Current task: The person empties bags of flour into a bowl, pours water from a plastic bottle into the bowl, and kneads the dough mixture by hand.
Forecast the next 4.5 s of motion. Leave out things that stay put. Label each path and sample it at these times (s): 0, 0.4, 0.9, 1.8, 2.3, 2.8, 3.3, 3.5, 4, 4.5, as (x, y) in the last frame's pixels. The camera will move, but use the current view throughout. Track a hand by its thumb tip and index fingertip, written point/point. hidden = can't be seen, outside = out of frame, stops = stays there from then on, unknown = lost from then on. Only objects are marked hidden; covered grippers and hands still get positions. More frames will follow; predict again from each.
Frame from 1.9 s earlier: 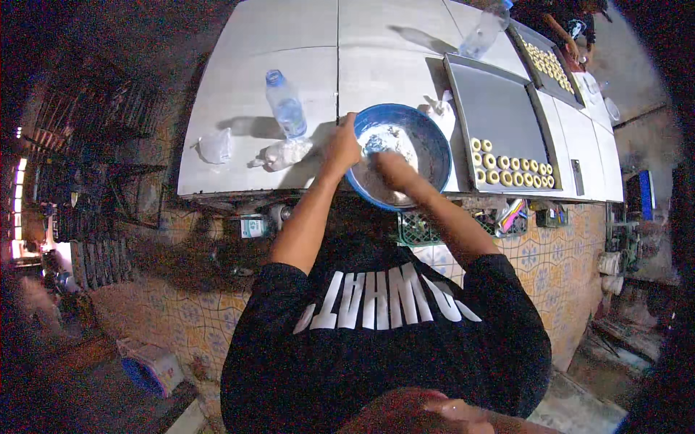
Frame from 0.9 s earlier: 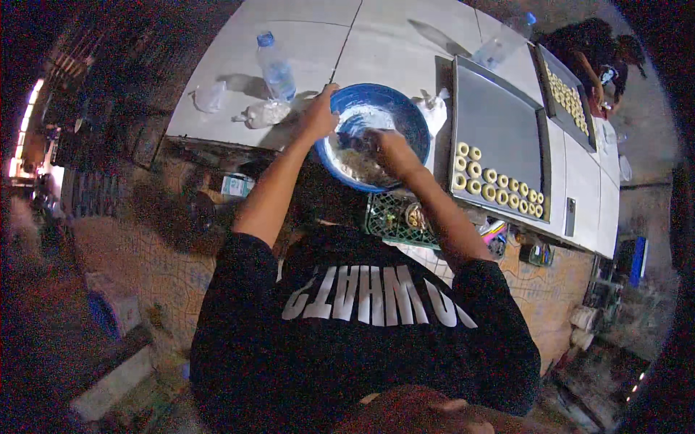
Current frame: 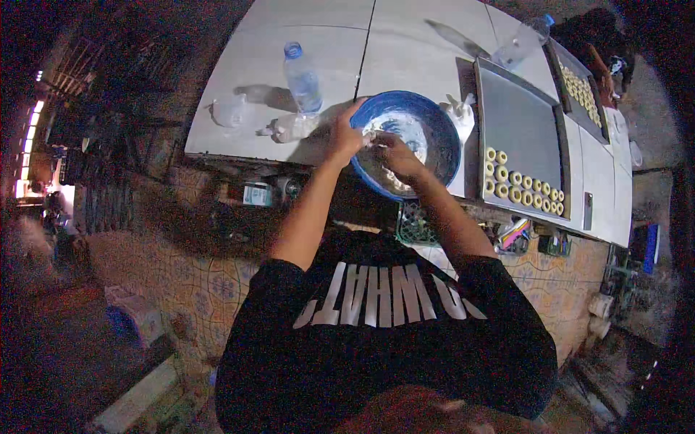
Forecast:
blue plastic mixing bowl: (405, 145) (405, 147) (404, 148) (399, 140) (401, 132) (404, 139) (404, 149) stops
left hand: (359, 131)/(367, 100) (357, 125)/(366, 99) (358, 127)/(375, 97) (351, 125)/(363, 92) (354, 117)/(362, 85) (355, 117)/(368, 86) (364, 127)/(376, 98) (368, 129)/(379, 98) (363, 120)/(376, 87) (363, 124)/(375, 93)
right hand: (371, 149)/(369, 142) (384, 150)/(384, 131) (397, 169)/(397, 162) (410, 165)/(403, 153) (378, 153)/(386, 151) (397, 173)/(397, 159) (382, 158)/(380, 152) (369, 163)/(371, 162) (396, 138)/(400, 136) (388, 142)/(394, 142)

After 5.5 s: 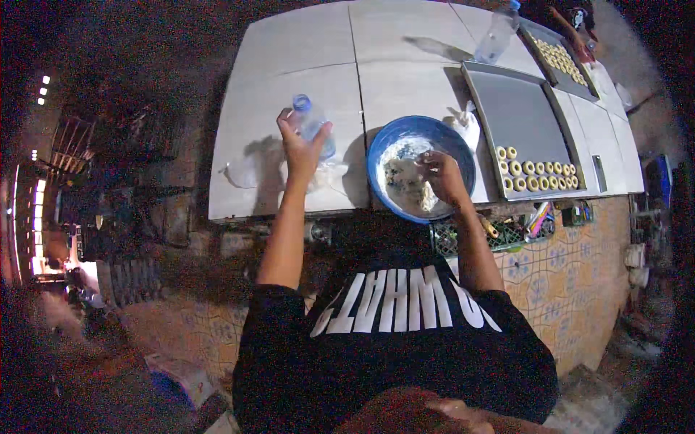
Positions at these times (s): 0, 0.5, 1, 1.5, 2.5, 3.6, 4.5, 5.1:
small uncapped plastic water bottle: (313, 127) (355, 131) (359, 138) (356, 136) (355, 132) (361, 130) (336, 126) (335, 126)
left hand: (330, 125)/(296, 110) (368, 143)/(361, 112) (365, 147)/(385, 125) (365, 143)/(392, 127) (369, 139)/(392, 131) (375, 137)/(396, 130) (349, 124)/(329, 106) (336, 166)/(322, 145)

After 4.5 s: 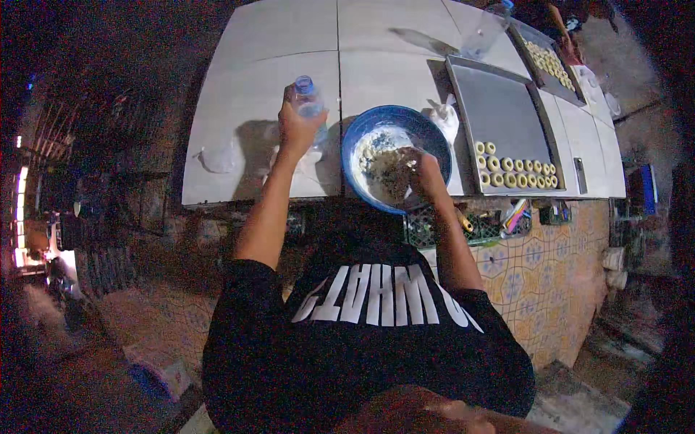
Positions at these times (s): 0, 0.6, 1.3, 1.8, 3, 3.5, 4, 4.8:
clear plastic bag of flour: (301, 164) (301, 164) (320, 157) (404, 155) (420, 154) (418, 156) (418, 151) (423, 153)
left hand: (324, 110)/(305, 92) (309, 153)/(296, 131) (304, 151)/(299, 146) (399, 148)/(393, 145) (348, 164)/(335, 145) stops
right hand: (402, 171)/(404, 153) (406, 169)/(409, 153) (410, 165)/(410, 154) (419, 147)/(405, 149) (423, 155)/(427, 135) (425, 153)/(428, 137) (422, 152)/(426, 137) (428, 156)/(430, 140)

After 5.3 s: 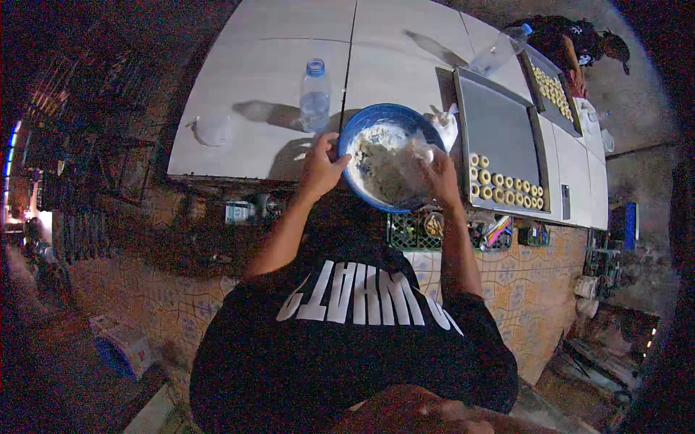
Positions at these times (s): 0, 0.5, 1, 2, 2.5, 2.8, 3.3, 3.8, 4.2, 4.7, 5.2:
clear plastic bag of flour: (417, 158) (414, 159) (417, 160) (414, 169) (416, 157) (413, 154) (397, 143) (390, 153) (321, 140) (315, 141) (301, 143)
left hand: (349, 158)/(335, 137) (348, 158)/(334, 139) (348, 151)/(336, 133) (413, 155)/(415, 144) (408, 145)/(415, 140) (405, 144)/(409, 138) (386, 138)/(379, 116) (384, 142)/(385, 134) (313, 131)/(311, 123) (318, 140)/(317, 130) (356, 161)/(346, 133)
right hand: (421, 159)/(426, 150) (427, 158)/(430, 151) (425, 156)/(426, 147) (434, 163)/(418, 150) (426, 161)/(427, 145) (423, 152)/(426, 140) (412, 139)/(413, 130) (407, 145)/(407, 139) (392, 155)/(392, 149) (394, 173)/(396, 149) (391, 183)/(387, 161)

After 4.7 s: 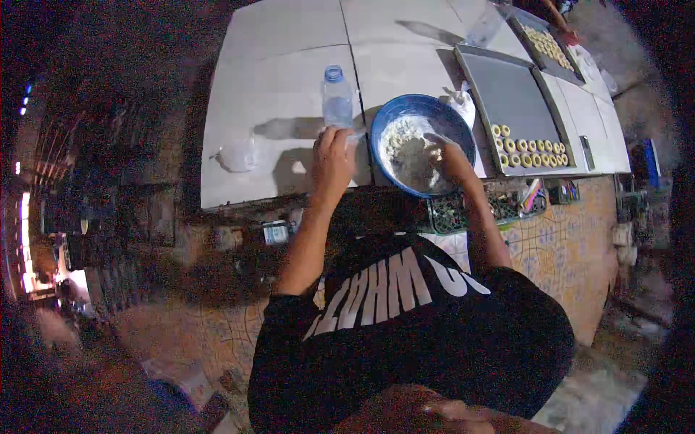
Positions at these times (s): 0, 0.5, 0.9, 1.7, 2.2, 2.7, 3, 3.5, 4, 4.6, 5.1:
clear plastic bag of flour: (350, 143) (335, 149) stops
left hand: (353, 143)/(350, 132) (392, 156)/(375, 130) (389, 158)/(379, 132) (385, 147)/(375, 124) (384, 147)/(374, 121) stops
right hand: (429, 160)/(425, 137) (428, 171)/(420, 150) (420, 149)/(418, 139) (412, 157)/(406, 150) (416, 144)/(408, 121) (434, 177)/(428, 172) (408, 154)/(404, 146) (416, 175)/(407, 169) (396, 165)/(389, 161) (403, 166)/(395, 161) (428, 182)/(416, 170)

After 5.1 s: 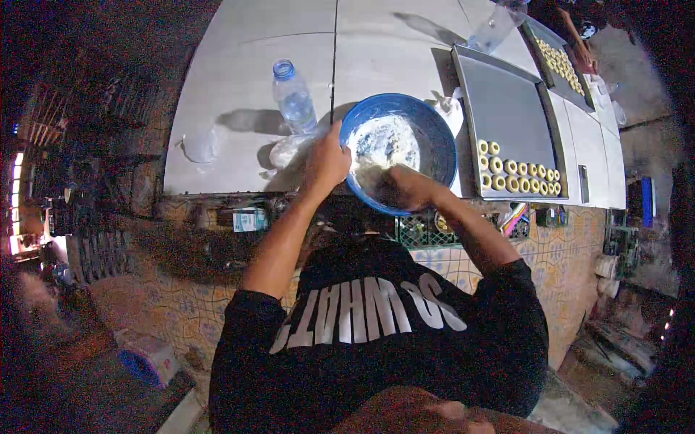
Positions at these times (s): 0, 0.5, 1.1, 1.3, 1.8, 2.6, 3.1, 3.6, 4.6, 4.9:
left hand: (344, 147)/(336, 122) (343, 143)/(335, 120) (345, 144)/(339, 120) (345, 145)/(337, 123) (349, 146)/(343, 120) (347, 145)/(339, 121) (349, 141)/(345, 117) (345, 143)/(332, 122) (346, 128)/(342, 108) (344, 152)/(344, 130)
right hand: (393, 195)/(381, 179) (374, 142)/(374, 131) (372, 178)/(369, 170) (389, 189)/(384, 181) (371, 168)/(364, 159) (380, 192)/(374, 187) (366, 149)/(365, 137) (402, 142)/(400, 139) (354, 172)/(346, 159) (352, 144)/(353, 136)

